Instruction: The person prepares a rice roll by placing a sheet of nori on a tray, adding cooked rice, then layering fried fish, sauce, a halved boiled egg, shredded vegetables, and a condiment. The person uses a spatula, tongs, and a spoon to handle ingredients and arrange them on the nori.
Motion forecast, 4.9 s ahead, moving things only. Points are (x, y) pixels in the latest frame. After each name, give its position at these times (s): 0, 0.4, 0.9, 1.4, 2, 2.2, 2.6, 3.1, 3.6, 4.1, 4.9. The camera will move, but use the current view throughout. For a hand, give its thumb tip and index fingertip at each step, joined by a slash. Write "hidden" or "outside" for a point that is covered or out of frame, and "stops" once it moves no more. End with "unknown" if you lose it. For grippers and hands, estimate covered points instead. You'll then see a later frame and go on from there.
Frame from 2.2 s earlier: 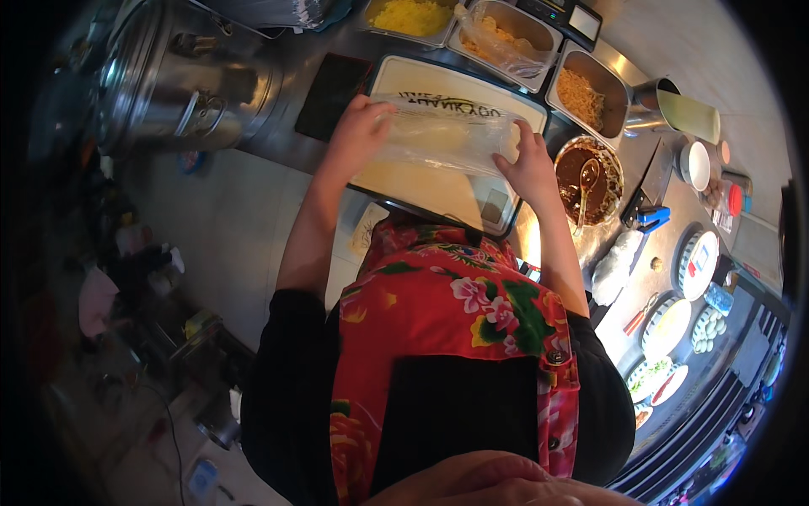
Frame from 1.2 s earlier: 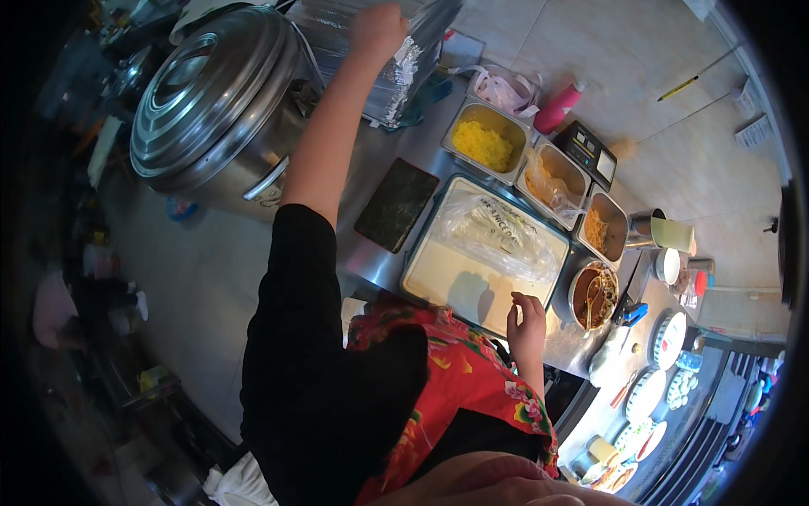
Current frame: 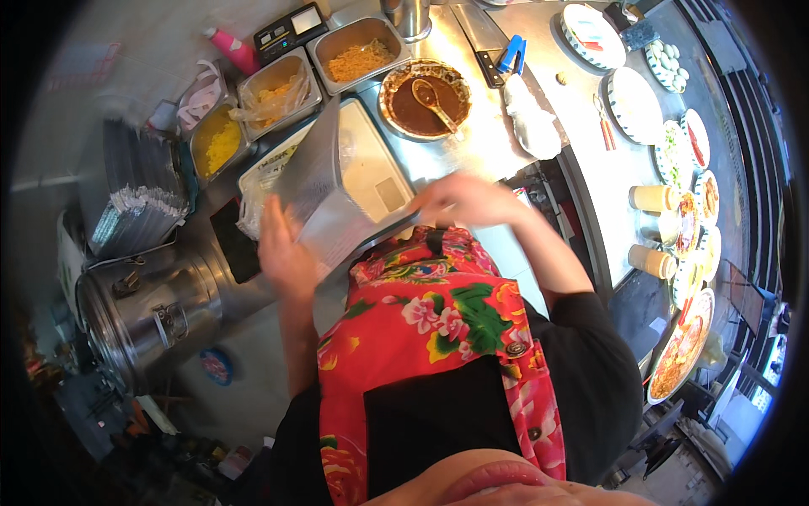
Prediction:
silver foil pouch: (326, 196) (338, 182) (333, 179) (357, 184) (353, 184) (356, 189) (353, 197) (341, 219) (333, 229) (337, 220) (283, 181)
white wrapped rice roll: (531, 120) (530, 131) (388, 221) hidden hidden hidden hidden hidden hidden hidden hidden
left hand: (292, 222)/(275, 193) (353, 211)/(359, 184) (342, 214)/(353, 182) (359, 202)/(375, 179) (364, 236)/(369, 216) (358, 233)/(363, 221) (371, 254)/(374, 235) (343, 274)/(346, 261) (304, 260)/(311, 267) (347, 248)/(334, 198) (263, 227)/(279, 180)
right hand: (427, 216)/(425, 212) (520, 140)/(525, 115) (364, 206)/(356, 208) (309, 208)/(309, 196) (389, 265)/(395, 254) (397, 257)/(390, 242) (233, 25)/(235, 18) (238, 189)/(234, 189) (382, 207)/(386, 201) (368, 203)/(384, 209) (296, 218)/(276, 168)

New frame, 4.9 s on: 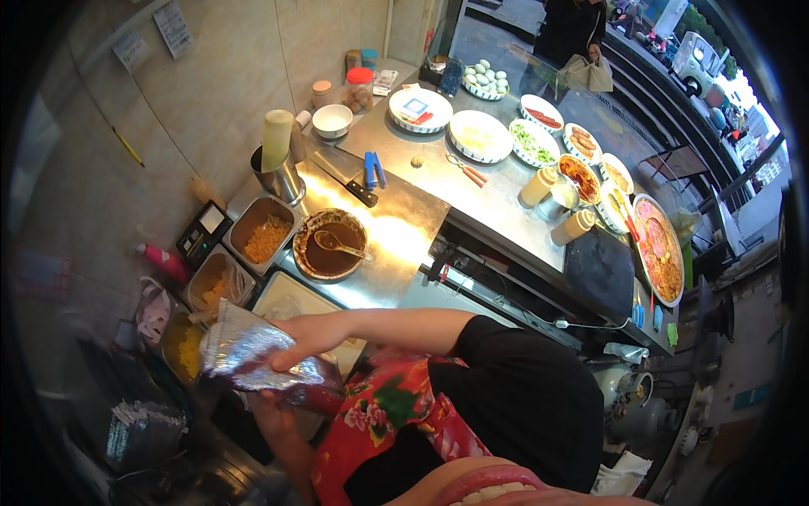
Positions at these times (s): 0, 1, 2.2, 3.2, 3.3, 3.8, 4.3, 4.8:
clear printed plastic bag: hidden (268, 372) (254, 381) (280, 371) (279, 378) (298, 365) (269, 366) (271, 369)
silver foil pouch: (259, 352) (316, 313) (244, 396) (283, 382) (284, 384) (306, 358) (266, 355) (267, 356)
white paper receipt: (173, 29) (173, 29) (173, 29) (173, 29) (173, 29) (173, 29) (187, 41) (162, 179)
left hand: (262, 391)/(255, 356) (236, 389)/(210, 379) (192, 427)/(168, 401) (247, 406)/(241, 376) (259, 383)/(244, 360) (302, 369)/(293, 362) (269, 373)/(265, 377) (278, 375)/(271, 377)
right hand: (284, 369)/(249, 344) (316, 305)/(304, 318) (315, 299)/(310, 299) (256, 339)/(231, 330) (277, 373)/(236, 371) (246, 307)/(235, 314) (185, 28)/(197, 13) (187, 178)/(194, 182)

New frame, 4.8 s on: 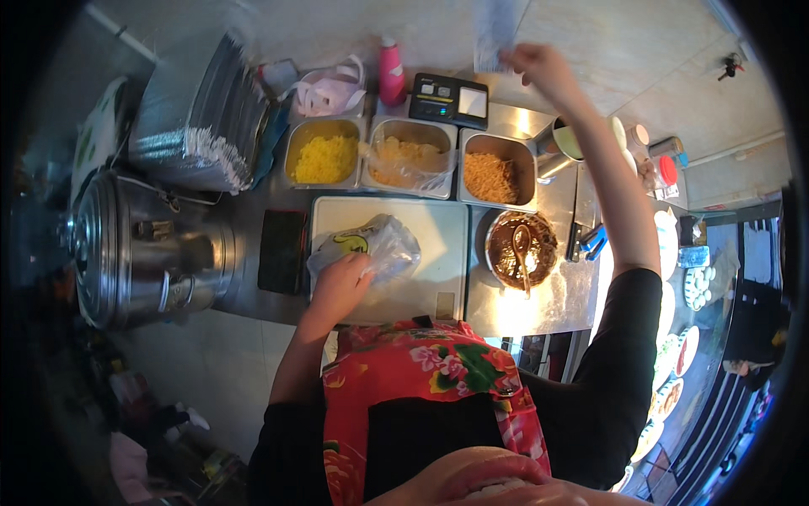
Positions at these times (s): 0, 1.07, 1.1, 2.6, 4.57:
clear printed plastic bag: (367, 250) (396, 274) (395, 275) (394, 264) (712, 317)
silver foil pouch: (383, 250) (405, 274) (404, 275) (406, 262) (709, 328)
white paper receipt: (496, 34) (467, 96) (467, 95) (384, 287) (740, 325)
blue stapler: (593, 242) (593, 242) (593, 242) (602, 238) (586, 285)
left hand: (371, 273)/(364, 266) (380, 280)/(377, 268) (380, 277)/(377, 265) (372, 270)/(365, 261) (737, 290)/(735, 293)
right hand: (507, 58)/(506, 66) (473, 117)/(473, 113) (473, 117)/(474, 113) (593, 230)/(601, 244) (544, 395)/(543, 386)

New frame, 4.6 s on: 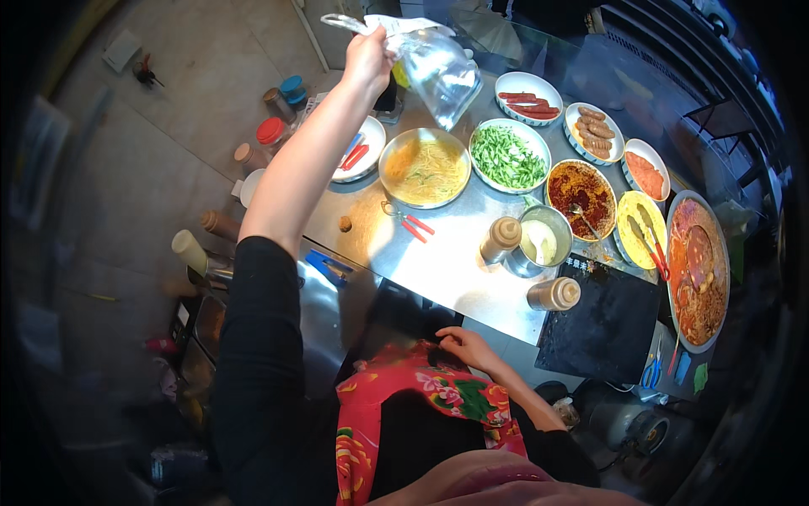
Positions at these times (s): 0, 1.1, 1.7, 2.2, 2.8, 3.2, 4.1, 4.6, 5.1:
clear printed plastic bag: (430, 70) (405, 86) stops
left hand: (379, 29)/(390, 29) (223, 375)/(223, 377) (235, 460)/(237, 456) (167, 503)/(153, 492) (162, 500)/(160, 500) (162, 498)/(159, 498) (155, 502)/(152, 500) (147, 486)/(147, 484) (145, 486)/(147, 486)
right hand: (443, 343)/(440, 335) (268, 393)/(263, 386) (202, 407)/(202, 411) (235, 413)/(229, 414) (218, 443)/(215, 445) (230, 444)/(227, 445) (230, 443)/(229, 437) (232, 437)/(229, 436) (237, 439)/(235, 433)

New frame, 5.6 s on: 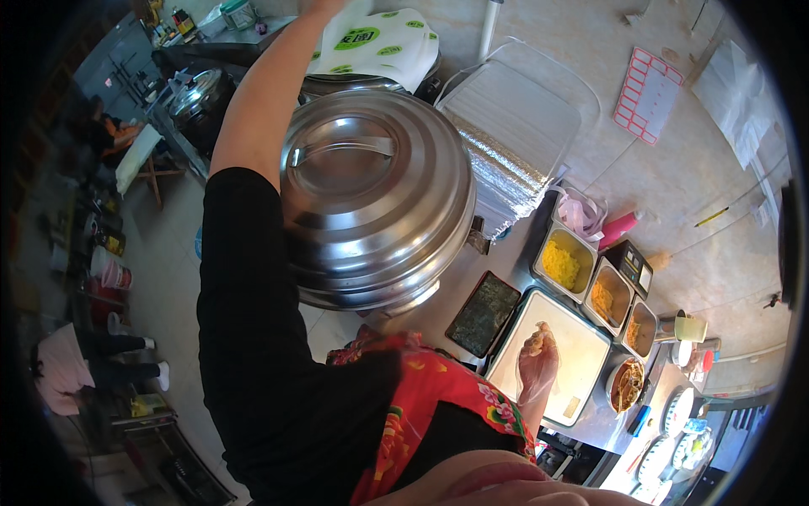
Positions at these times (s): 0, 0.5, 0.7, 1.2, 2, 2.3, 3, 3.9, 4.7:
white wrapping paper with green logos: (348, 13) (486, 333) (497, 347) (541, 363) (552, 357) stops
left hand: outside (448, 390)/(457, 390) (477, 387)/(483, 392) (528, 322)/(528, 322) (424, 351)/(431, 351) (426, 351)/(432, 344) (453, 323)/(460, 314) (455, 326)/(463, 316) (463, 320)/(466, 314)
right hand: (549, 334)/(542, 324) (534, 323)/(556, 271) (547, 384)/(552, 341) (581, 367)/(592, 361) (466, 341)/(473, 323) (465, 338)/(470, 326) stops

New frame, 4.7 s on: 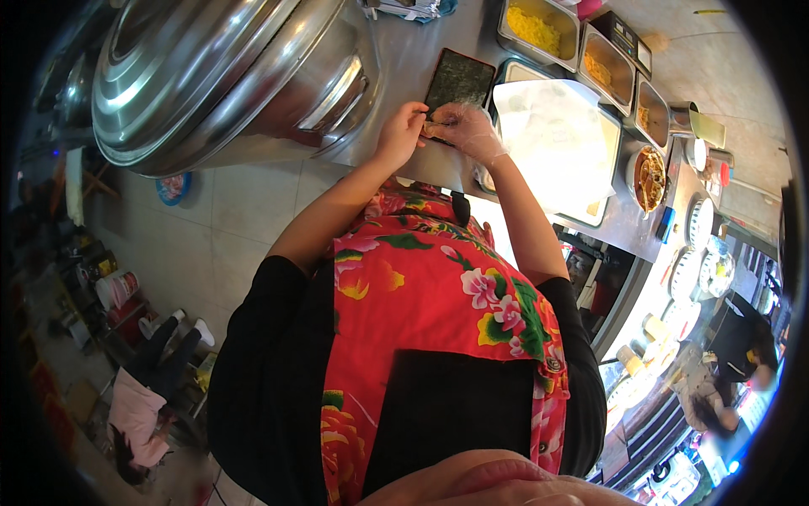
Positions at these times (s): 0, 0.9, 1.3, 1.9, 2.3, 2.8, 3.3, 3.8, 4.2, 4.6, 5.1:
dark green nori sheet: (458, 94) (446, 86) (439, 87) (457, 91) (468, 84) (547, 157) (549, 162) (568, 172) (577, 175) stops
left hand: (424, 116)/(426, 109) (405, 104)/(400, 97) (402, 106)/(395, 94) (428, 108)/(428, 105) (439, 121)/(438, 107) (470, 168)/(478, 160) (498, 194)/(516, 189) (483, 189)/(508, 183) (528, 212)/(525, 209) (529, 231)/(516, 232) (362, 235)/(370, 231)
right hand: (433, 129)/(437, 123) (418, 111)/(416, 110) (417, 114)/(418, 113) (443, 111)/(445, 118) (438, 108)/(452, 121) (546, 186)/(542, 196) (545, 194)/(546, 198) (574, 183)/(565, 180) (626, 174)/(614, 149) (618, 175)/(618, 152) (435, 284)/(407, 275)

